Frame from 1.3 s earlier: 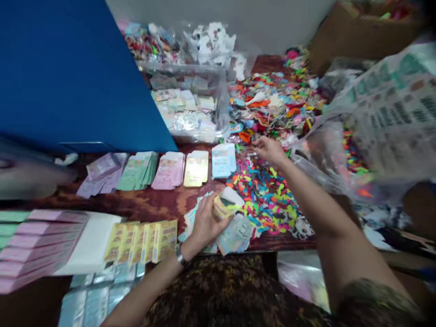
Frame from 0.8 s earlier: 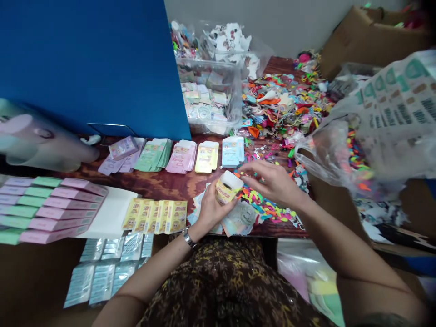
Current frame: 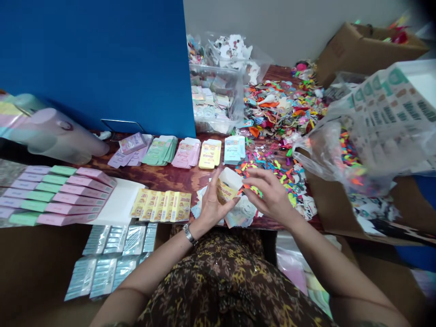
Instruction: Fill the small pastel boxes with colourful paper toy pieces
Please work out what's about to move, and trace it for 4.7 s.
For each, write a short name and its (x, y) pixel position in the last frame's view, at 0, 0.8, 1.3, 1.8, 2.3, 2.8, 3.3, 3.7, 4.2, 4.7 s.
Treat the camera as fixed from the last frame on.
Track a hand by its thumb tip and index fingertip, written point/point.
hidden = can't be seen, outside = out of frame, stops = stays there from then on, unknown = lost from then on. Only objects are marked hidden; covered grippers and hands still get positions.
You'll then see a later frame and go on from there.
yellow small box: (228, 187) (230, 192) (230, 190) (228, 189) (213, 201) (190, 208) (186, 202) (190, 210) (193, 197) (192, 192)
yellow small box: (183, 207) (183, 207) (183, 207) (183, 207) (183, 207) (183, 207) (183, 207) (181, 210) (185, 200) (186, 196)
yellow small box: (171, 207) (171, 207) (171, 207) (171, 207) (171, 207) (171, 207) (171, 207) (172, 209) (177, 203) (180, 200)
yellow small box: (161, 206) (161, 206) (161, 206) (161, 206) (161, 206) (161, 206) (161, 206) (165, 208) (169, 206) (174, 203)
yellow small box: (151, 205) (151, 205) (151, 205) (151, 205) (151, 205) (151, 205) (151, 205) (156, 207) (161, 209) (168, 207)
yellow small box: (140, 203) (140, 203) (140, 203) (140, 203) (140, 203) (140, 203) (140, 203) (147, 203) (153, 213) (162, 211)
left hand: (237, 198)/(218, 171) (233, 203)/(224, 176) (233, 200)/(221, 173) (232, 199)/(220, 172) (213, 214)/(210, 187) (190, 219)/(191, 198) (195, 214)/(194, 194) (148, 204)/(139, 193) (159, 221)/(147, 196) (175, 220)/(170, 202)
right hand: (246, 190)/(241, 181) (235, 187)/(233, 184) (236, 191)/(228, 181) (239, 191)/(231, 178) (222, 202)/(219, 185) (211, 218)/(204, 205) (212, 207)/(209, 199) (196, 217)/(196, 196) (191, 209)/(189, 190) (192, 207)/(182, 194)

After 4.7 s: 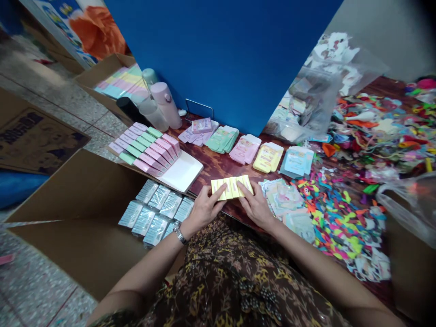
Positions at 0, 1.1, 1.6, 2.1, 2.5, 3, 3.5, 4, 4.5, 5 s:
yellow small box: (246, 185) (187, 152) (180, 147) (189, 146) stops
yellow small box: (240, 186) (182, 157) (175, 151) (186, 152) stops
yellow small box: (234, 187) (178, 161) (170, 156) (179, 157) stops
yellow small box: (228, 188) (173, 164) (167, 160) (175, 162) stops
yellow small box: (221, 189) (168, 169) (162, 165) (171, 168) stops
yellow small box: (215, 190) (163, 173) (157, 169) (165, 172) stops
light blue small box: (297, 161) (297, 161) (297, 161) (297, 161) (304, 157) (319, 198) (309, 204) (300, 192) (296, 196) (304, 204)
left hand: (224, 203)/(227, 186) (174, 181)/(166, 166) (172, 177)/(160, 164) (221, 172)/(213, 157) (297, 187)/(288, 176) (321, 196)/(313, 194) (308, 218)/(299, 184) (299, 204)/(302, 178) (294, 206)/(296, 180) (298, 212)/(306, 186)
right hand: (243, 199)/(238, 183) (188, 156)/(184, 145) (179, 157)/(179, 140) (291, 172)/(298, 156) (306, 175)/(300, 172) (325, 221)/(315, 216) (334, 205)/(328, 197) (368, 204)/(369, 187) unknown

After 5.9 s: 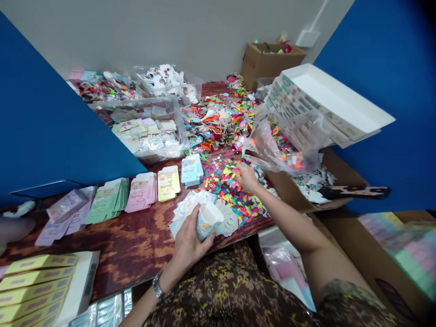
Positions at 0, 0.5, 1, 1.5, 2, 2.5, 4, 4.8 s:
light blue small box: (208, 221) (201, 220) (181, 217) (180, 218) (177, 221) (183, 226) hidden (173, 224)
handful of colourful toy pieces: (233, 173) (224, 176) hidden hidden hidden hidden hidden hidden
shiny flat card packet: hidden hidden hidden hidden hidden hidden (187, 228) (187, 200)
left hand: (211, 231)/(199, 205) (205, 231)/(192, 206) (188, 227)/(174, 208) (187, 229)/(172, 208) (189, 229)/(170, 209) (189, 233)/(180, 216) unknown
right hand: (235, 176)/(231, 165) (238, 176)/(234, 167) (224, 195)/(220, 188) (203, 213)/(202, 203) (193, 221)/(184, 215) (192, 228)/(181, 221) (183, 225)/(179, 221) (205, 195)/(201, 189)

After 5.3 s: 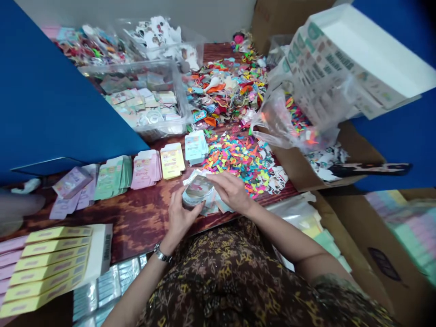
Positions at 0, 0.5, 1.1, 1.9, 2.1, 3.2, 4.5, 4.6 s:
light blue small box: (195, 193) (205, 192) (200, 192) (183, 185) (181, 186) (185, 186) (174, 199) (177, 201)
shiny flat card packet: (200, 186) (211, 187) (204, 188) hidden hidden hidden hidden hidden
left hand: (202, 200)/(189, 186) (211, 200)/(200, 180) (208, 200)/(198, 180) (176, 179)/(192, 178) (175, 182)/(192, 179) (191, 196)/(172, 172) (186, 210)/(158, 185) (191, 210)/(160, 185)
right hand: (213, 183)/(203, 178) (220, 187)/(210, 180) (210, 198)/(202, 187) (200, 201)/(194, 193) (200, 200)/(192, 196) (204, 199)/(201, 185) (204, 197)/(201, 189) (205, 195)/(202, 190)

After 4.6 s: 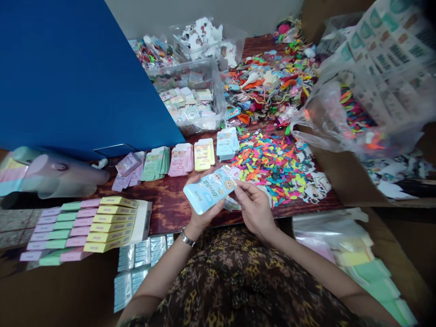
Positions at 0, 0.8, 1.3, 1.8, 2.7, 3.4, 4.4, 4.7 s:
light blue small box: (210, 190) (224, 186) (227, 188) (235, 190) (242, 181) (243, 180) (236, 185) (239, 183)
white paper toy piece: hidden hidden (313, 186) (297, 172) (246, 176) hidden hidden hidden
left hand: (224, 200)/(197, 173) (239, 196)/(222, 175) (243, 197)/(228, 177) (247, 200)/(235, 179) (240, 191)/(236, 170) (244, 190)/(237, 169) (238, 194)/(231, 173) (240, 192)/(232, 171)
right hand: (236, 189)/(233, 183) (271, 173)/(270, 165) (307, 184)/(312, 176) (301, 169)/(297, 167) (249, 174)/(247, 171) (246, 190)/(242, 183) (256, 133)/(256, 130) (263, 130)/(263, 128)

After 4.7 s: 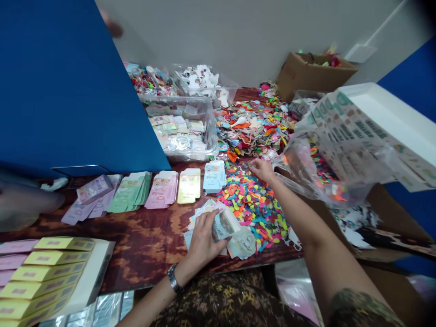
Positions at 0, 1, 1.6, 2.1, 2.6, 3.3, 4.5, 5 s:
light blue small box: (225, 225) (221, 221) (213, 216) (214, 227) (210, 234) (199, 239) (99, 282) (99, 282)
light blue small box: (215, 175) (215, 175) (215, 175) (215, 175) (215, 175) (215, 175) (213, 188) (206, 213)
small colourful toy piece: (247, 164) (243, 166) (215, 208) hidden hidden hidden hidden hidden
left hand: (226, 236)/(219, 210) (223, 233)/(214, 209) (222, 227)/(209, 205) (224, 235)/(211, 208) (221, 241)/(207, 216) (207, 245)/(197, 214) (202, 225)/(183, 201) (212, 224)/(195, 203)
right hand: (250, 167)/(250, 166) (244, 167)/(245, 167) (219, 213)/(212, 205) (227, 229)/(217, 225) (220, 236)/(213, 229) (210, 250)/(202, 231) (218, 175)/(216, 172) (216, 217)/(213, 205)

